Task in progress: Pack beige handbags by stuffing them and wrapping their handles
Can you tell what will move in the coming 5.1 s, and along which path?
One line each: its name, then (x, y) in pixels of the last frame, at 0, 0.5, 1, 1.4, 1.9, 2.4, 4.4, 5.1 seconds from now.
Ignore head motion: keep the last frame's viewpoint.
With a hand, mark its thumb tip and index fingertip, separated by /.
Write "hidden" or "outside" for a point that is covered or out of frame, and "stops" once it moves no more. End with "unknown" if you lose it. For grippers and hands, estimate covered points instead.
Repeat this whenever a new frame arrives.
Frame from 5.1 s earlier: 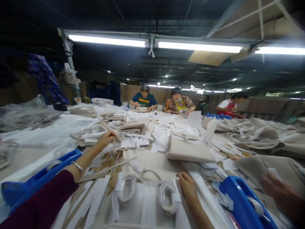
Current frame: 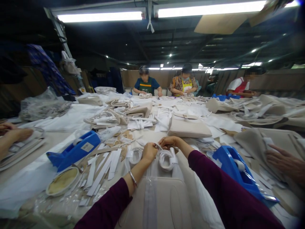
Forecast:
beige handbag with coiled handles: (157, 196) (157, 196) (157, 196) (157, 196) (157, 196) (157, 196) (152, 199) (152, 191)
small brown cardboard piece: hidden (161, 137) (159, 135) (158, 142) (156, 146) (154, 144) (163, 145) (163, 145)
left hand: (158, 149)/(159, 149) (157, 148)/(157, 145) (159, 146)/(155, 141) (154, 146)/(151, 143) (155, 144)/(152, 141) (151, 145)/(152, 145) (131, 185)/(128, 182) (141, 165)/(141, 151)
right hand: (162, 149)/(160, 149) (160, 140)/(159, 141) (163, 141)/(162, 139) (161, 142)/(163, 144) (158, 146)/(159, 145) (160, 146)/(157, 141) (176, 190)/(177, 189) (176, 181)/(173, 175)

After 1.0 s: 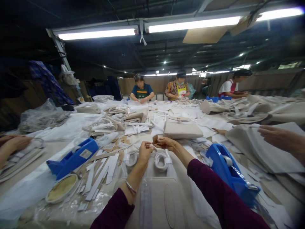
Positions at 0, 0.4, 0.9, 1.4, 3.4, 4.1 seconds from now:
beige handbag with coiled handles: (155, 194) (155, 194) (155, 194) (155, 194) (148, 200) (147, 192)
small brown cardboard piece: (155, 139) (154, 146) (152, 150) (150, 148) (159, 148) (159, 148)
left hand: (154, 149)/(150, 144) (149, 149)/(146, 146) (150, 147)/(147, 144) (146, 148)/(147, 148) (126, 186)/(124, 184) (137, 167)/(136, 154)
right hand: (158, 143)/(157, 142) (156, 145)/(158, 147) (153, 149)/(154, 148) (154, 149)/(152, 144) (169, 188)/(171, 188) (169, 179)/(166, 175)

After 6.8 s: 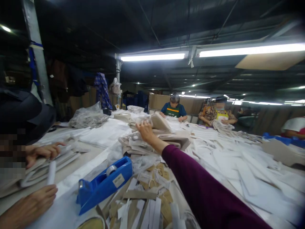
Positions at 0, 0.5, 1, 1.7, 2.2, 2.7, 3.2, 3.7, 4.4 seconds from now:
right hand: (141, 129)/(139, 128) (133, 145)/(132, 143) (298, 212)/(275, 192) unknown

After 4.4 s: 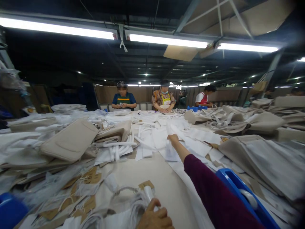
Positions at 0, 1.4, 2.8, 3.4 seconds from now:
beige handbag with coiled handles: (122, 224) outside outside outside
white foam wrapping sheet: (172, 146) outside hidden hidden
left hand: outside outside outside outside/(103, 214)
right hand: (167, 136)/(169, 137) outside outside outside/(169, 213)

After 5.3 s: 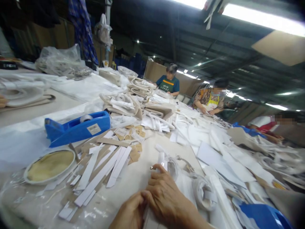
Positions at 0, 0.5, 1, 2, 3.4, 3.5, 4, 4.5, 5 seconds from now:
beige handbag with coiled handles: (176, 213) (182, 204) (177, 192) outside outside outside outside outside outside
white foam wrapping sheet: hidden (193, 131) (187, 134) (109, 173) outside outside outside (152, 217) outside
right hand: (145, 193)/(150, 204) (141, 193)/(151, 196) (141, 174)/(143, 181) (150, 189)/(158, 202) (147, 191)/(156, 204) (146, 191)/(157, 204) (151, 203)/(162, 213) (152, 204)/(157, 208) (142, 208)/(155, 213)

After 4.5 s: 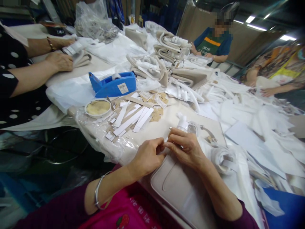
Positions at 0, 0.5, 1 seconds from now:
white foam wrapping sheet: (164, 151) (157, 159) (160, 158)
left hand: (164, 153)/(162, 155) (161, 167)/(162, 162) (170, 163)/(165, 149)
right hand: (166, 145)/(170, 150) (158, 147)/(167, 154) (160, 142)/(167, 155)

